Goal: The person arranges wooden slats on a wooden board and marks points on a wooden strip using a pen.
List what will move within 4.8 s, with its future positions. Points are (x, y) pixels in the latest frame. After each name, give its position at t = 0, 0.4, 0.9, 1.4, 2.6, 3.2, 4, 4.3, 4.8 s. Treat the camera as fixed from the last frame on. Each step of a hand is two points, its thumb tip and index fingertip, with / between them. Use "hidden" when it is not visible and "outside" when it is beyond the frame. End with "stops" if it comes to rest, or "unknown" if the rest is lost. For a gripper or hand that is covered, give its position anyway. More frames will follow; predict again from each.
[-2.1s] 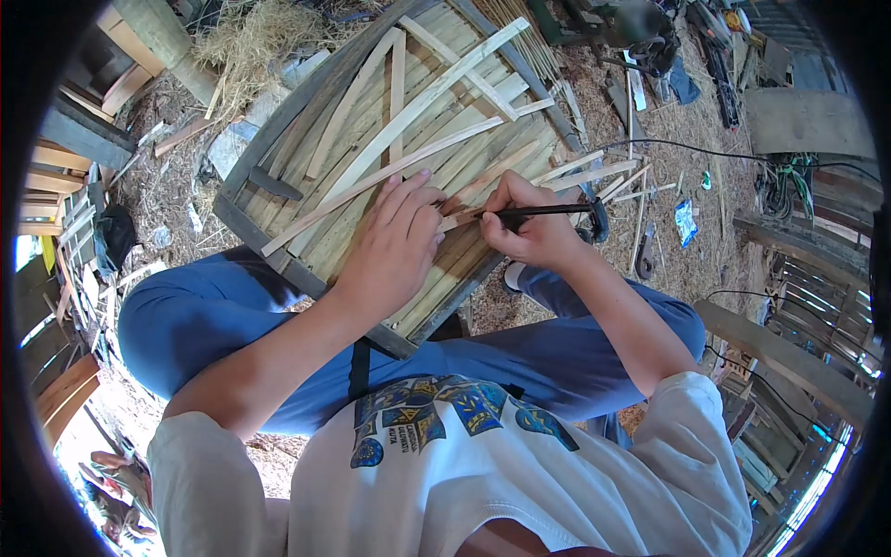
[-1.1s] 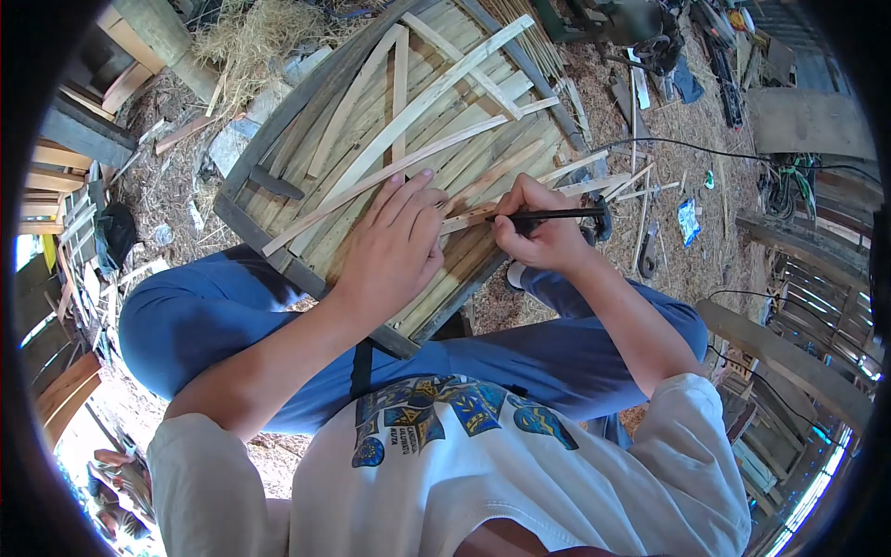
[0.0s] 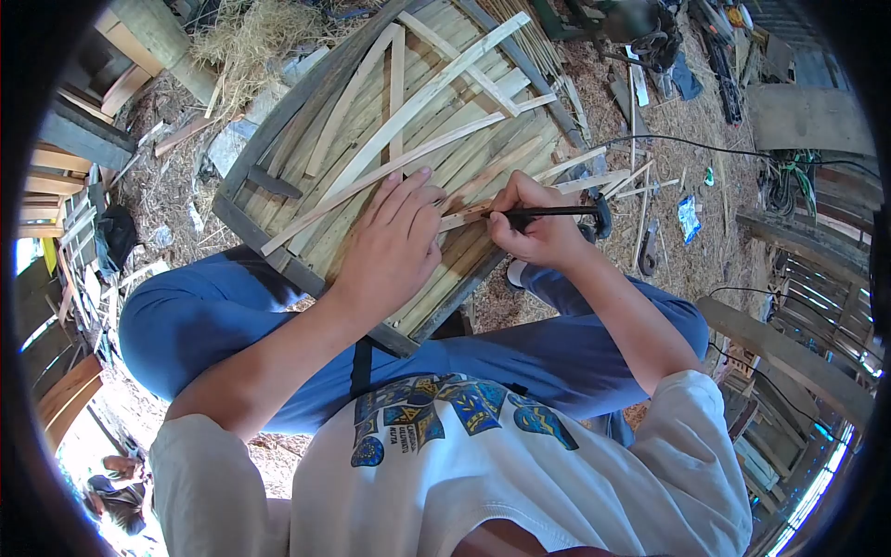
left hand: (423, 237)/(428, 222) (424, 237)/(429, 222) (424, 237)/(429, 222) (432, 237)/(438, 214) stops

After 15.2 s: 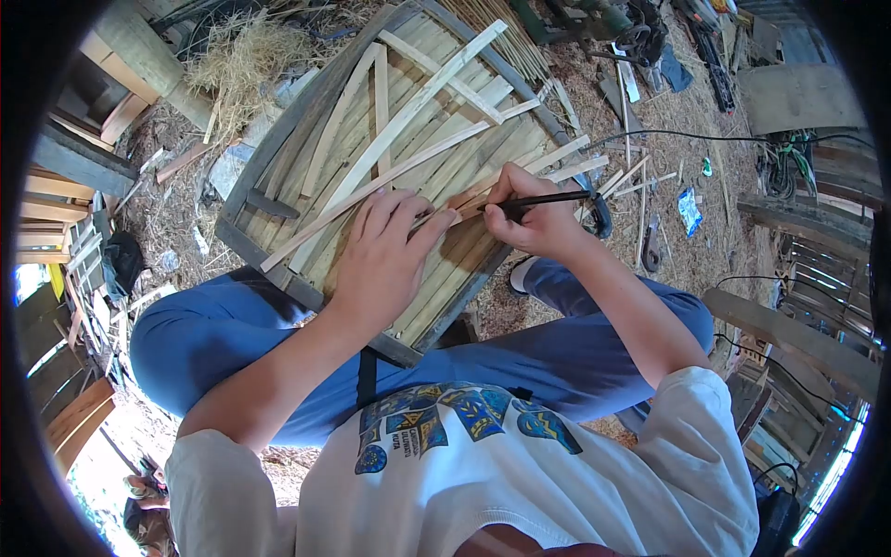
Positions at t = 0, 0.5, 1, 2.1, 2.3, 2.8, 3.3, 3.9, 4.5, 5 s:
black pen: (537, 199) (538, 198) (553, 193) (690, 172) (714, 192) (696, 199) (662, 155) (425, 78) (376, 52) (415, 49)
wooden strip with a row of holes: (477, 206) (478, 206) (487, 202) (527, 174) (537, 162) (551, 106) (493, 89) (400, 130) (425, 181) (425, 181)
hammer with wooden handle: (285, 162) (285, 162) (285, 162) (285, 162) (285, 162) (285, 162) (285, 162) (285, 162) (285, 162) (292, 143)
left hand: (417, 247)/(449, 211) (420, 247)/(448, 214) (420, 245)/(437, 221) (441, 216)/(458, 194) (460, 201)/(478, 180) (492, 147)/(501, 132) (404, 144)/(416, 124) (370, 249)/(364, 223) (288, 242)/(273, 224) (265, 278)/(249, 258)
right hand: (485, 213)/(501, 203) (486, 212)/(501, 203) (500, 205)/(516, 202) (658, 145)/(659, 151) (700, 167)/(686, 173) (673, 189)/(664, 184) (635, 147)/(618, 146) (428, 83)/(396, 66) (411, 50)/(364, 28) (441, 43)/(387, 25)

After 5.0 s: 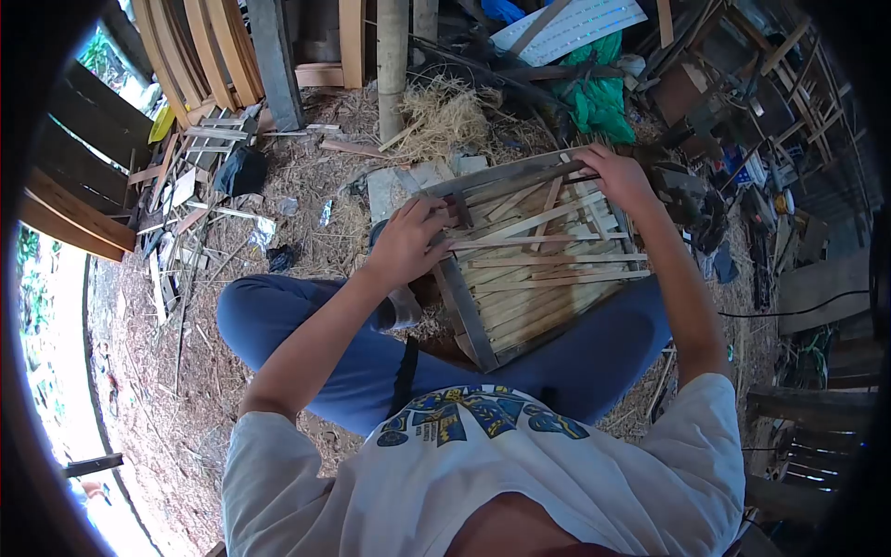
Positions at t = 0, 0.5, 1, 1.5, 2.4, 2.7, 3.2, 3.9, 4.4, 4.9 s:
black pen: (585, 177) (531, 151) (459, 124) (294, 183) (317, 146) (511, 111) (632, 260) (616, 278) (705, 326) (723, 368)
wooden strip with a row of holes: (550, 259) (550, 259) (550, 259) (550, 259) (550, 259) (550, 259) (550, 259) (567, 253) (679, 295) (686, 338)
hammer with wooden handle: (518, 182) (523, 151) (398, 120) (272, 214) hidden hidden hidden hidden hidden hidden
left hand: (446, 241)/(448, 222) (374, 213)/(372, 198) (206, 212)/(211, 208) (236, 304)/(246, 301) (235, 267)/(241, 261) (222, 176)/(229, 167) (530, 230)/(531, 224) (568, 232)/(569, 228) (656, 272)/(658, 267) (674, 311)/(669, 310)
right hand: (597, 180)/(579, 157) (598, 165)/(595, 148) (435, 139)/(427, 160) (285, 200)/(291, 215) (302, 135)/(299, 169) (499, 82)/(475, 109) (608, 234)/(610, 231) (616, 255)/(609, 242) (706, 307)/(710, 295) (718, 345)/(735, 327)

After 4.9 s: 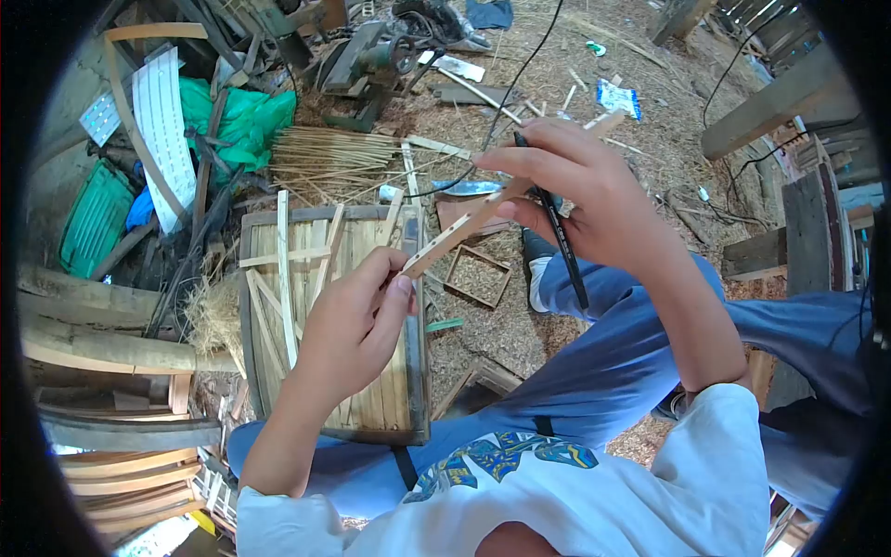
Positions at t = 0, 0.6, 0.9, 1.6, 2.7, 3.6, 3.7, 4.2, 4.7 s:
black pen: (555, 226) (489, 270) (511, 256) (546, 262) (546, 274) stops
wooden strip with a row of holes: (498, 201) (465, 176) (485, 169) (522, 180) (519, 185) stops
left hand: (406, 279)/(409, 275) (369, 260)/(373, 259) (378, 259)/(382, 238) (398, 286)/(401, 241) (400, 294)/(400, 259) (403, 295)/(403, 259) stops
right hand: (506, 210)/(485, 164) (428, 243)/(392, 237) (432, 252)/(423, 232) (465, 264)/(464, 246) (460, 261)/(469, 258) stops

